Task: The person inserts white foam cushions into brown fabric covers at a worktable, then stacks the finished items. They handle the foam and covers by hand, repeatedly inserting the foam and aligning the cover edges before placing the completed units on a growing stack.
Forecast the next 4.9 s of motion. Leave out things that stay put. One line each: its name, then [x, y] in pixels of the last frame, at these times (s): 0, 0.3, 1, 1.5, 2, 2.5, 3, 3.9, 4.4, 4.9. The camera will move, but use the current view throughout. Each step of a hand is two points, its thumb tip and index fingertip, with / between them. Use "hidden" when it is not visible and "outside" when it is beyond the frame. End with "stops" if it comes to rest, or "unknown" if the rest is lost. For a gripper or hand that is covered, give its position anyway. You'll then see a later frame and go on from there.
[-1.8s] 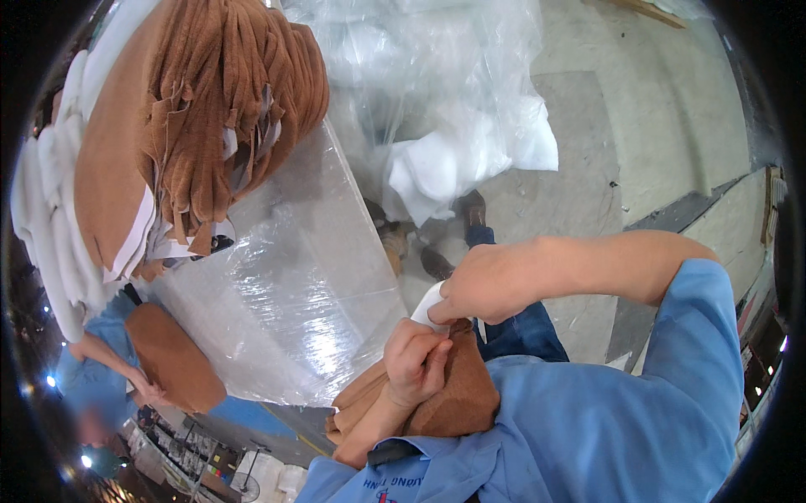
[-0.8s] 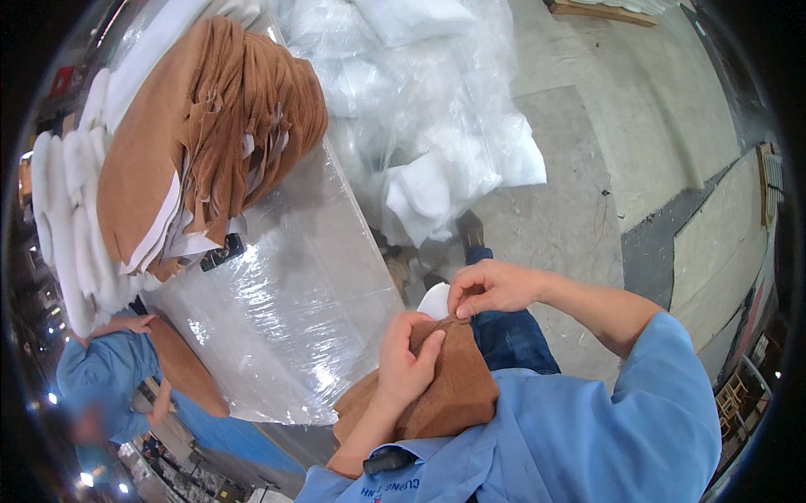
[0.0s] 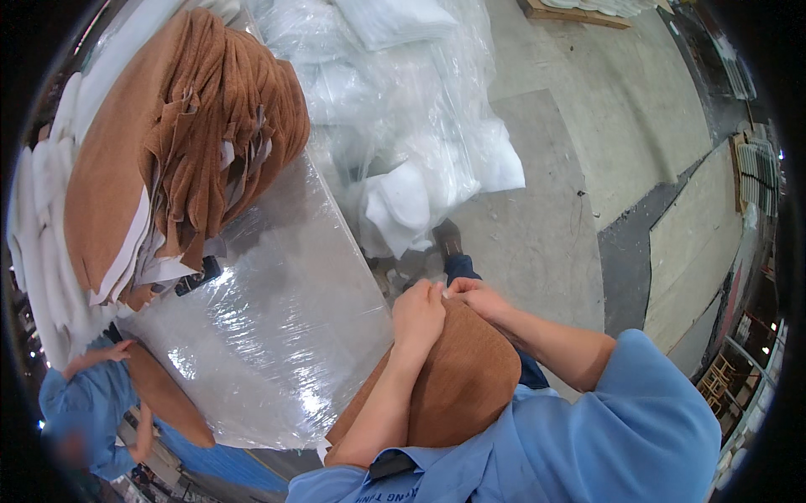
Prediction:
foam cushion in brown fabric cover: [441, 384] [437, 381] [439, 379] [432, 392] [414, 376] [341, 375] [316, 426] [380, 387] [390, 383] [377, 390]
left hand: [440, 283]/[429, 298] [451, 279]/[438, 292] [441, 276]/[433, 286] [418, 305]/[411, 306] [288, 414]/[285, 406] [318, 374]/[331, 353] [302, 363]/[307, 349] [380, 328]/[370, 326] [376, 333]/[369, 333] [364, 347]/[353, 350]
right hand: [441, 293]/[445, 299] [460, 282]/[461, 290] [443, 291]/[447, 292] [462, 293]/[450, 295] [453, 313]/[449, 277] [443, 367]/[428, 329] [377, 398]/[381, 383] [422, 335]/[419, 332] [431, 330]/[424, 331] [447, 321]/[422, 320]

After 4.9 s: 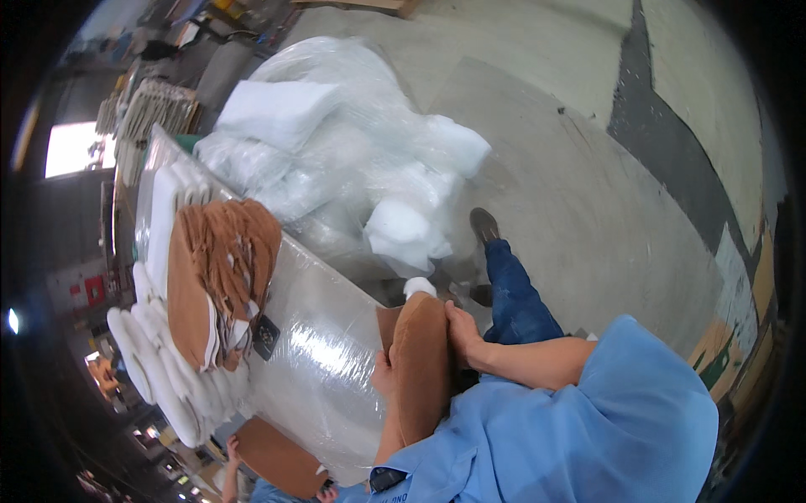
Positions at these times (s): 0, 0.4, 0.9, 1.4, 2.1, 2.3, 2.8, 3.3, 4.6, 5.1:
foam cushion in brown fabric cover: [419, 377] [402, 382] [402, 379] [405, 379] [430, 369] [429, 364] [476, 340] [480, 335] [451, 357] [450, 361]
left hand: [394, 345]/[393, 352] [424, 271]/[422, 272] [420, 310]/[414, 303] [428, 312]/[419, 306] [445, 286]/[436, 287] [433, 280]/[427, 290] [469, 249]/[465, 258] [446, 255]/[447, 270] [431, 274]/[439, 287] [406, 332]/[408, 327]
right hand: [448, 295]/[435, 305] [435, 326]/[435, 330] [437, 323]/[435, 326] [441, 311]/[437, 323] [449, 277]/[433, 291] [441, 267]/[431, 284] [471, 238]/[459, 254] [446, 254]/[450, 268] [435, 257]/[437, 282] [420, 271]/[421, 297]

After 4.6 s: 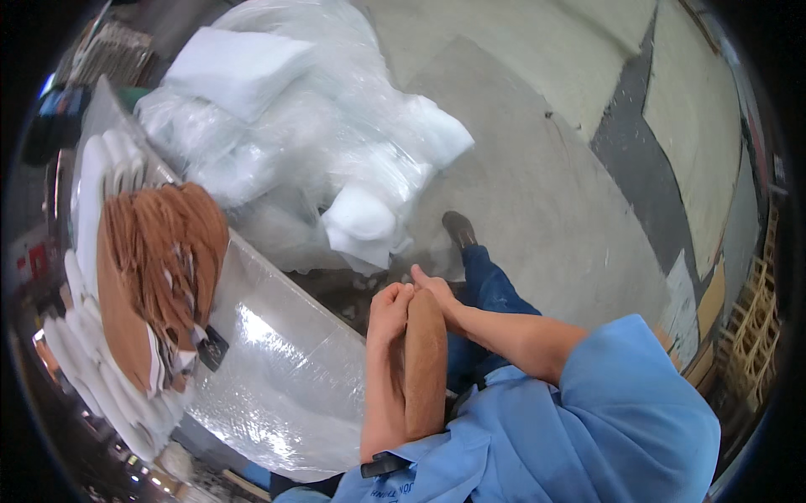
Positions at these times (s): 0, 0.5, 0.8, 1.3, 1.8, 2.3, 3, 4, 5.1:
foam cushion in brown fabric cover: [426, 375] [425, 379] [404, 393] [407, 391] [402, 393] [406, 394] [406, 394] [384, 426] [379, 407]
left hand: [407, 284]/[415, 299] [380, 350]/[381, 342] [355, 363]/[355, 356] [355, 400]/[362, 394] [346, 402]/[355, 401] [360, 411]/[372, 409] [369, 418]/[379, 418] [399, 428]/[387, 421] [354, 380]/[378, 366]
right hand: [412, 263]/[411, 290] [399, 283]/[396, 310] [367, 353]/[358, 326] [354, 342]/[360, 348] [326, 339]/[345, 335] [330, 336]/[353, 334] [326, 331]/[343, 330] [408, 418]/[368, 429] [381, 375]/[377, 369]

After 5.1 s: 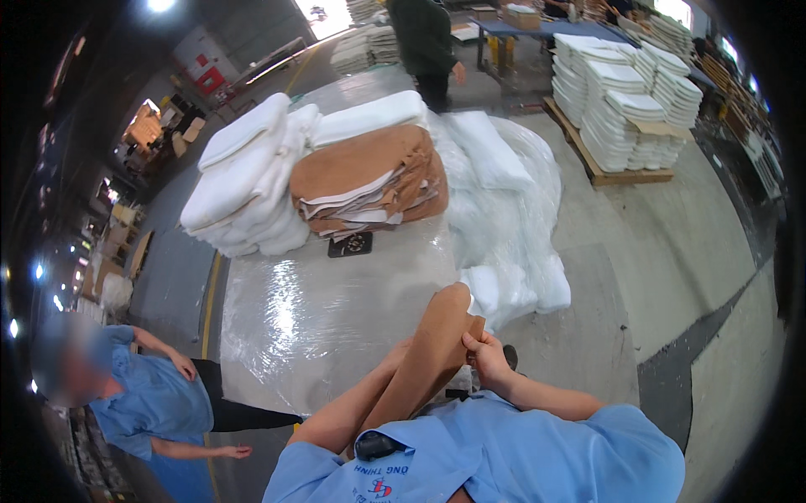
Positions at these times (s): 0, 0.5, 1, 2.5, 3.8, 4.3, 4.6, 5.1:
foam cushion in brown fabric cover: [422, 365] [442, 368] [460, 367] [468, 342] [470, 337] [465, 323] [475, 328] [452, 318]
left hand: [429, 333]/[446, 343] [429, 326]/[427, 331] [437, 317]/[433, 330] [437, 311]/[433, 322] [428, 330]/[425, 344] [424, 339]/[424, 353] [423, 343]/[423, 357] [413, 376]/[406, 369]
right hand: [463, 332]/[459, 331] [480, 332]/[470, 331] [478, 321]/[463, 331] [481, 315]/[470, 327] [473, 327]/[470, 340] [474, 316]/[473, 327] [472, 326]/[475, 335] [483, 239]/[476, 246]

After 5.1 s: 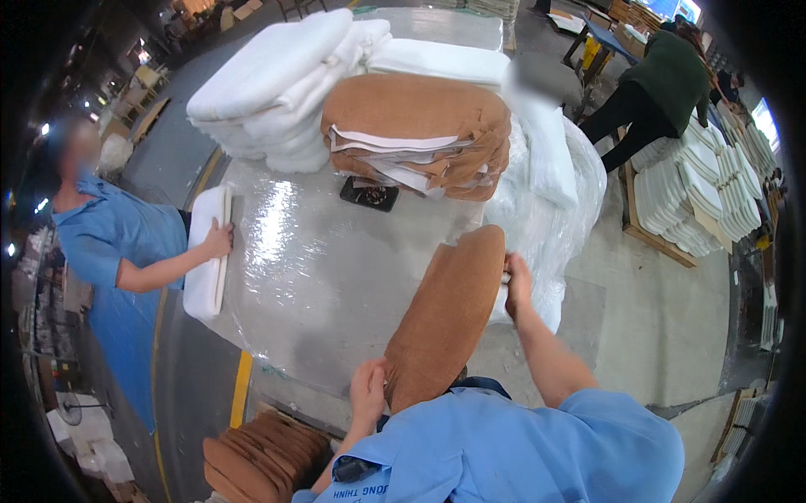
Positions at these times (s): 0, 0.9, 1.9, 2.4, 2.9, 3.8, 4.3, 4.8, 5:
foam cushion in brown fabric cover: [447, 322] [414, 391] [434, 399] [433, 394] [424, 384] [428, 367] [448, 365] [434, 368] [419, 373]
left hand: [385, 369]/[380, 356] [337, 427]/[353, 429] [350, 429]/[355, 435] [357, 432]/[359, 426] [360, 423]/[362, 420] [359, 414]/[372, 426] [354, 405]/[365, 416] [346, 397]/[355, 402] [319, 395]/[337, 397]
right hand: [512, 251]/[501, 253] [475, 324]/[482, 320] [475, 333]/[480, 344] [469, 332]/[476, 345] [486, 336]/[488, 348] [484, 325]/[500, 332] [468, 327]/[488, 337] [457, 317]/[462, 333] [453, 299]/[454, 317]

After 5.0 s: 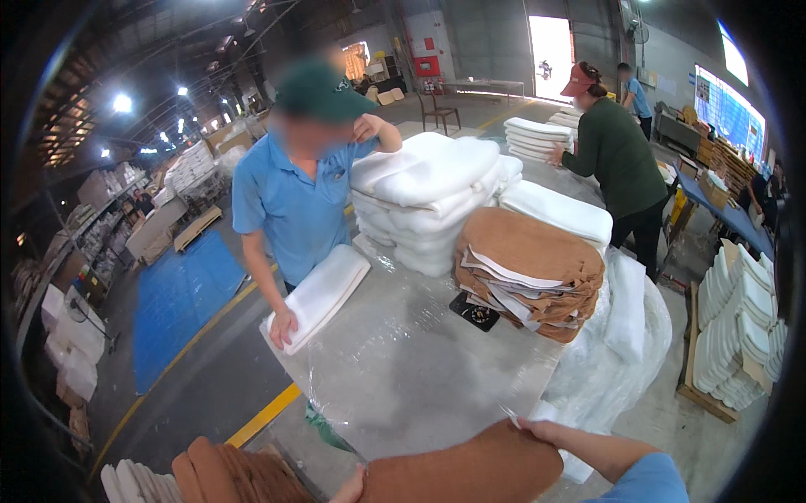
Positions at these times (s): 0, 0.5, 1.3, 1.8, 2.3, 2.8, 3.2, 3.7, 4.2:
foam cushion in brown fabric cover: [460, 470] [433, 408] [454, 413] [457, 412] [454, 412] [454, 408] [459, 406] [463, 413] [464, 405]
left hand: [360, 456]/[370, 466] [336, 454]/[361, 438] [446, 401]/[436, 374] [468, 351]/[449, 322] [471, 322]/[479, 311] [470, 330]/[482, 320] [482, 322]/[489, 322] [495, 327]/[496, 325] [477, 328]/[481, 332]
right hand: [516, 416]/[509, 433] [528, 308]/[502, 318] [494, 313]/[484, 312] [490, 341]/[488, 330] [486, 351]/[483, 339] [486, 344]/[484, 336] [498, 336]/[494, 338] [492, 339]/[490, 348] [476, 349]/[485, 354]

